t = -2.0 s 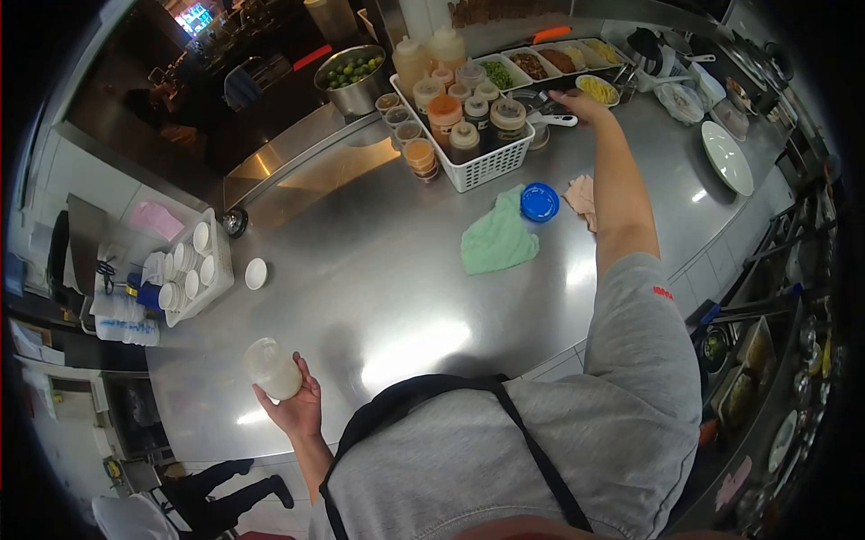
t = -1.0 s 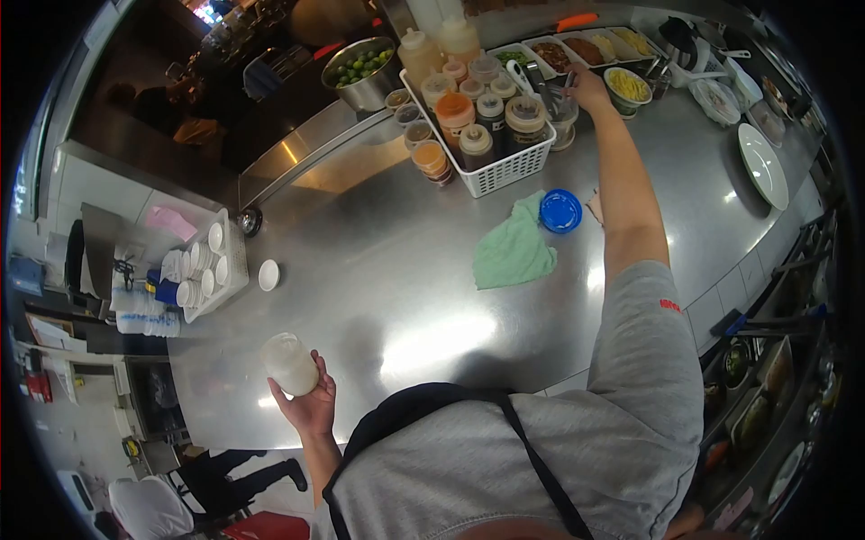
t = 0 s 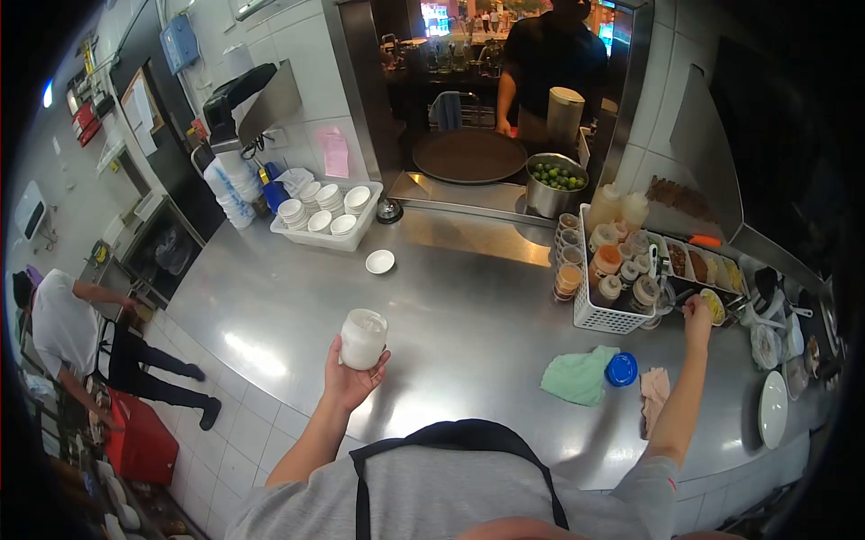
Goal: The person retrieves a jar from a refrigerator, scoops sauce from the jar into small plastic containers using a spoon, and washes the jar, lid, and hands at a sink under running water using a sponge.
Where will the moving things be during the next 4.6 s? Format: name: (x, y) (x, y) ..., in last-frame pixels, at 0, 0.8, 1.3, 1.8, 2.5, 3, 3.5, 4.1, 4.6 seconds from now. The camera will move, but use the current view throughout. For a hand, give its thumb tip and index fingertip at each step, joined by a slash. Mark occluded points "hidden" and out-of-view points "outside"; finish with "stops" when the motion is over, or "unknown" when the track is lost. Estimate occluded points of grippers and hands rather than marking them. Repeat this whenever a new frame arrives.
translucent jar of white sauce: (362, 339) (269, 303) (269, 315) (329, 329) (335, 331) (340, 323) (346, 315) (355, 312) (363, 313)
small metal spoon: hidden (461, 324) (374, 293) (362, 341) (325, 344) (346, 330) (362, 328) (370, 335) (381, 333)
small white sauce dish: (380, 261) (380, 261) (372, 286) (370, 336) stops
left hand: (335, 335)/(374, 336) (251, 300)/(280, 299) (248, 310)/(276, 308) (307, 307)/(333, 317) (315, 302)/(345, 316) (320, 301)/(351, 302) (331, 296)/(355, 287) (348, 303)/(368, 282) (355, 305)/(374, 282)
right hand: (688, 308)/(692, 302) (476, 348)/(477, 336) (387, 299)/(386, 295) (379, 358)/(377, 349) (331, 354)/(335, 353) (348, 341)/(356, 344) (361, 334)/(367, 335) (380, 349)/(377, 346) (388, 350)/(384, 347)

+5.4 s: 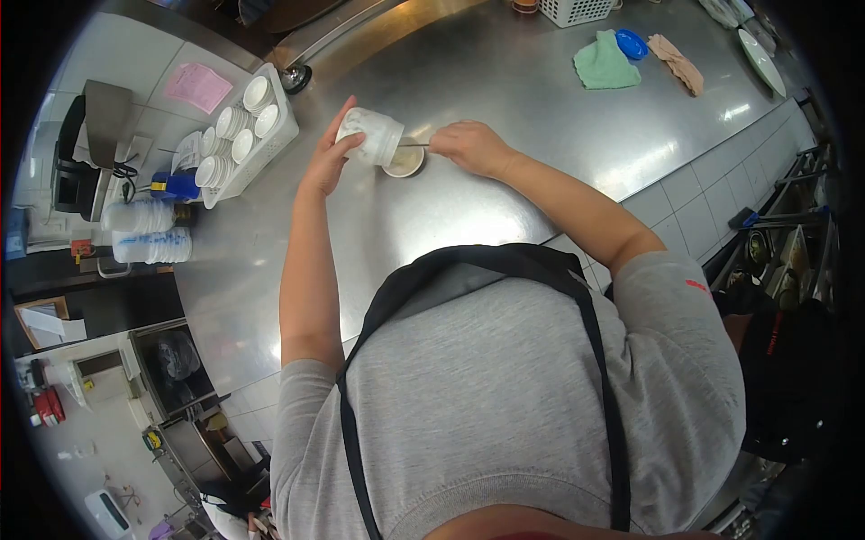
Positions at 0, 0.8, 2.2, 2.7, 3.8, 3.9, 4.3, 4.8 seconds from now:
translucent jar of white sauce: (370, 136) (377, 129) (368, 132) (356, 130) (348, 155) (357, 151) (363, 143) (346, 155)
small metal spoon: (415, 144) (419, 127) (420, 139) (421, 139) (380, 139) (379, 138) (391, 139) (404, 140)
left hand: (365, 136)/(355, 101) (367, 129)/(357, 92) (361, 134)/(348, 97) (344, 134)/(334, 101) (317, 152)/(336, 134) (326, 143)/(343, 127) (350, 140)/(345, 112) (327, 159)/(326, 139)
right hand: (437, 148)/(434, 144) (429, 132)/(439, 126) (440, 139)/(452, 135) (444, 142)/(458, 139) (406, 144)/(412, 139) (399, 144)/(400, 140) (393, 155)/(397, 153) (428, 139)/(436, 144)

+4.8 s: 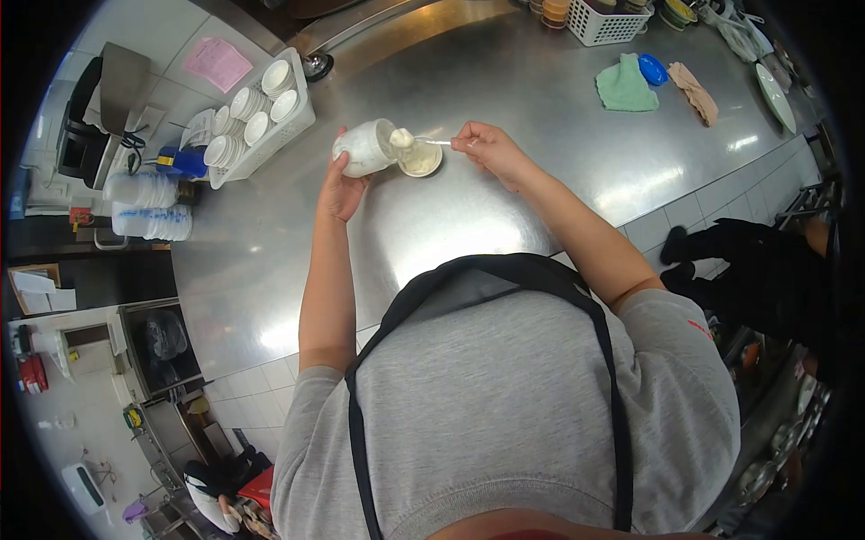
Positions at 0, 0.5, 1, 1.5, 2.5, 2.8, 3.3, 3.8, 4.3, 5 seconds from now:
translucent jar of white sauce: (365, 148) (344, 158) (348, 161) (381, 149) (338, 166) (323, 172) (347, 164) (320, 201) (369, 218) (341, 218)
small metal spoon: (427, 140) (433, 153) (433, 141) (417, 133) (435, 152) (434, 136) (434, 128) (442, 145) (446, 152) (432, 162)
left hand: (347, 151)/(345, 130) (320, 164)/(323, 146) (321, 165)/(328, 145) (354, 140)/(360, 121) (307, 170)/(320, 150) (294, 168)/(332, 138) (309, 166)/(343, 150) (296, 222)/(322, 193) (380, 238)/(355, 211) (361, 231)/(330, 218)
right hand: (451, 141)/(458, 148) (455, 158)/(456, 154) (455, 154)/(459, 152) (434, 150)/(439, 146) (452, 161)/(459, 158) (454, 146)/(464, 146) (457, 134)/(468, 139) (459, 150)/(470, 153) (466, 157)/(473, 157) (429, 179)/(416, 129)

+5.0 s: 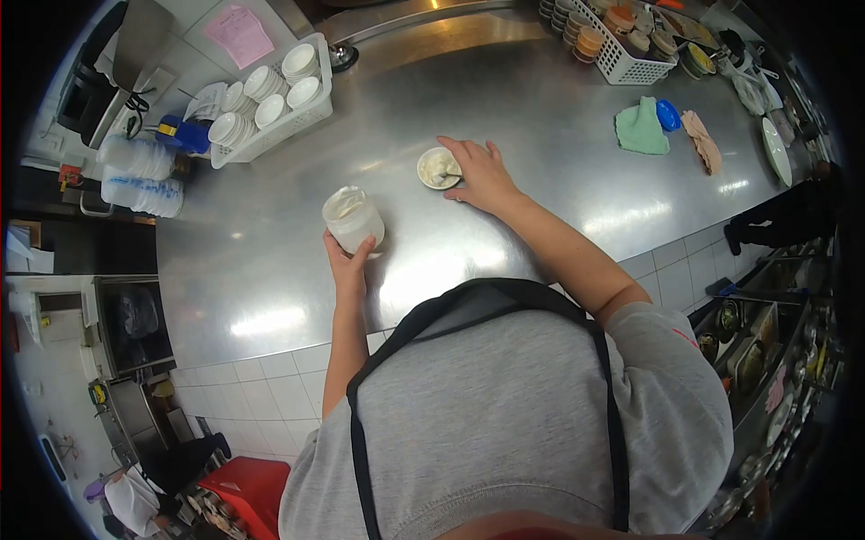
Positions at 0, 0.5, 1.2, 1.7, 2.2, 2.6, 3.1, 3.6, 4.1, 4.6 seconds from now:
translucent jar of white sauce: (353, 220) (352, 220) (423, 160) (438, 158) stops
small metal spoon: (453, 175) (378, 110) (392, 109) stops
small white sauce dish: (438, 169) (370, 103) (365, 96) stops
small clear plastic cup: hidden hidden hidden hidden hidden hidden hidden hidden (771, 81) (733, 262)
left hand: (373, 236)/(339, 218) (372, 236)/(338, 217) (436, 187)/(398, 154) (712, 174)/(707, 131) (735, 136)/(732, 109) (754, 127)/(752, 109) (748, 173)/(747, 166) (753, 181)/(752, 174) (766, 161)/(769, 147) (755, 276)/(762, 272)
right hand: (448, 193)/(445, 141) (376, 123)/(374, 80) (691, 181)/(697, 170) (770, 287)/(776, 283) (780, 258)/(787, 256) (793, 141)/(798, 134) (743, 38)/(746, 33) (733, 28)/(731, 23) (779, 88)/(775, 80) (745, 274)/(739, 272)

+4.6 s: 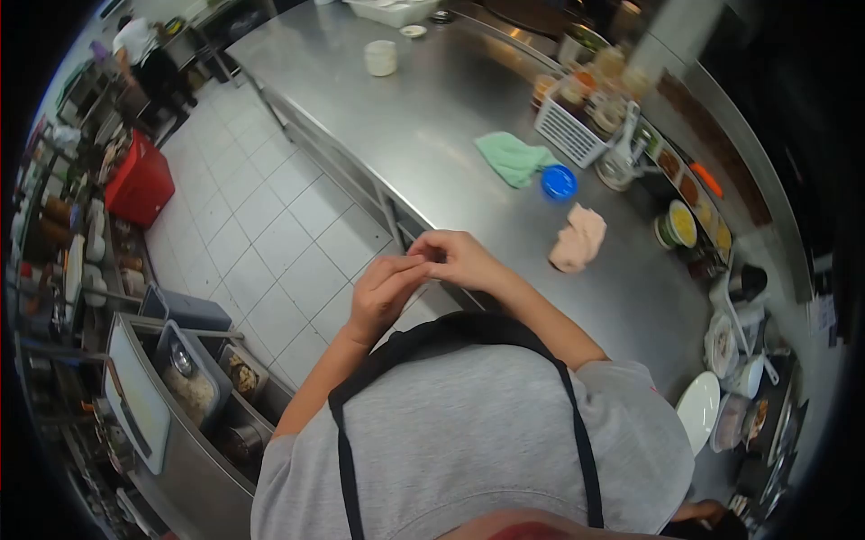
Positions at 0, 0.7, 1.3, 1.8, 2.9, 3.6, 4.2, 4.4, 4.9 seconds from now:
translucent jar of white sauce: (381, 58) (381, 58) (381, 58) (381, 58) (381, 58) (380, 56) (382, 57) (383, 57) (401, 61)
small metal spoon: (410, 42) (410, 42) (410, 42) (410, 42) (410, 42) (410, 42) (408, 35) (416, 32) (443, 22)
small clear plastic cup: (428, 254) (464, 122) (421, 127) (514, 140) (578, 170) stops
green cloth: (514, 157) (514, 157) (514, 157) (568, 214) (560, 237) (603, 276) stops
blue jar lid: (558, 182) (558, 182) (558, 182) (601, 217) (598, 210) stops
left hand: (427, 284)/(429, 272) (296, 329)/(295, 321) (412, 126)/(432, 100) (508, 143)/(523, 121) (565, 222)/(574, 214) (395, 63)/(361, 48) (396, 60)/(372, 47) (395, 60)/(371, 47) (411, 70)/(392, 40)
right hand: (421, 268)/(417, 259) (473, 110)/(466, 113) (438, 109)/(430, 115) (563, 210)/(562, 200) (565, 239)/(586, 220) (495, 94)/(501, 88) (408, 42)/(415, 41) (416, 37)/(419, 39) (448, 29)/(451, 33)

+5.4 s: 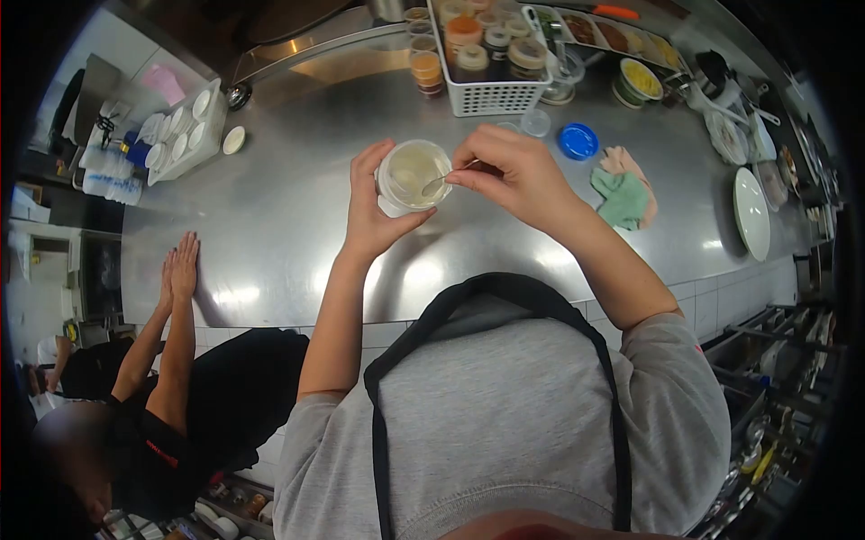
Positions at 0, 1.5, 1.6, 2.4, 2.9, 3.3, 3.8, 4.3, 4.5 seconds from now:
translucent jar of white sauce: (414, 177) (511, 179) (513, 179) (507, 183) (531, 170) (519, 144) (520, 150) (526, 165) (537, 174)
small metal spoon: (441, 180) (563, 197) (568, 179) (554, 206) (587, 155) (590, 146) (582, 181) (582, 188) (586, 169)
left hand: (430, 208)/(388, 143) (504, 222)/(515, 129) (506, 222)/(515, 128) (478, 229)/(538, 146) (511, 221)/(541, 118) (536, 188)/(495, 93) (521, 198)/(509, 97) (508, 216)/(536, 111) (515, 223)/(554, 124)
right hand: (459, 175)/(465, 165) (588, 204)/(586, 190) (595, 206)/(593, 193) (584, 230)/(580, 229) (607, 177)/(607, 170) (617, 167)/(616, 162) (610, 190)/(608, 184) (619, 191)/(612, 189) (623, 191)/(615, 184)

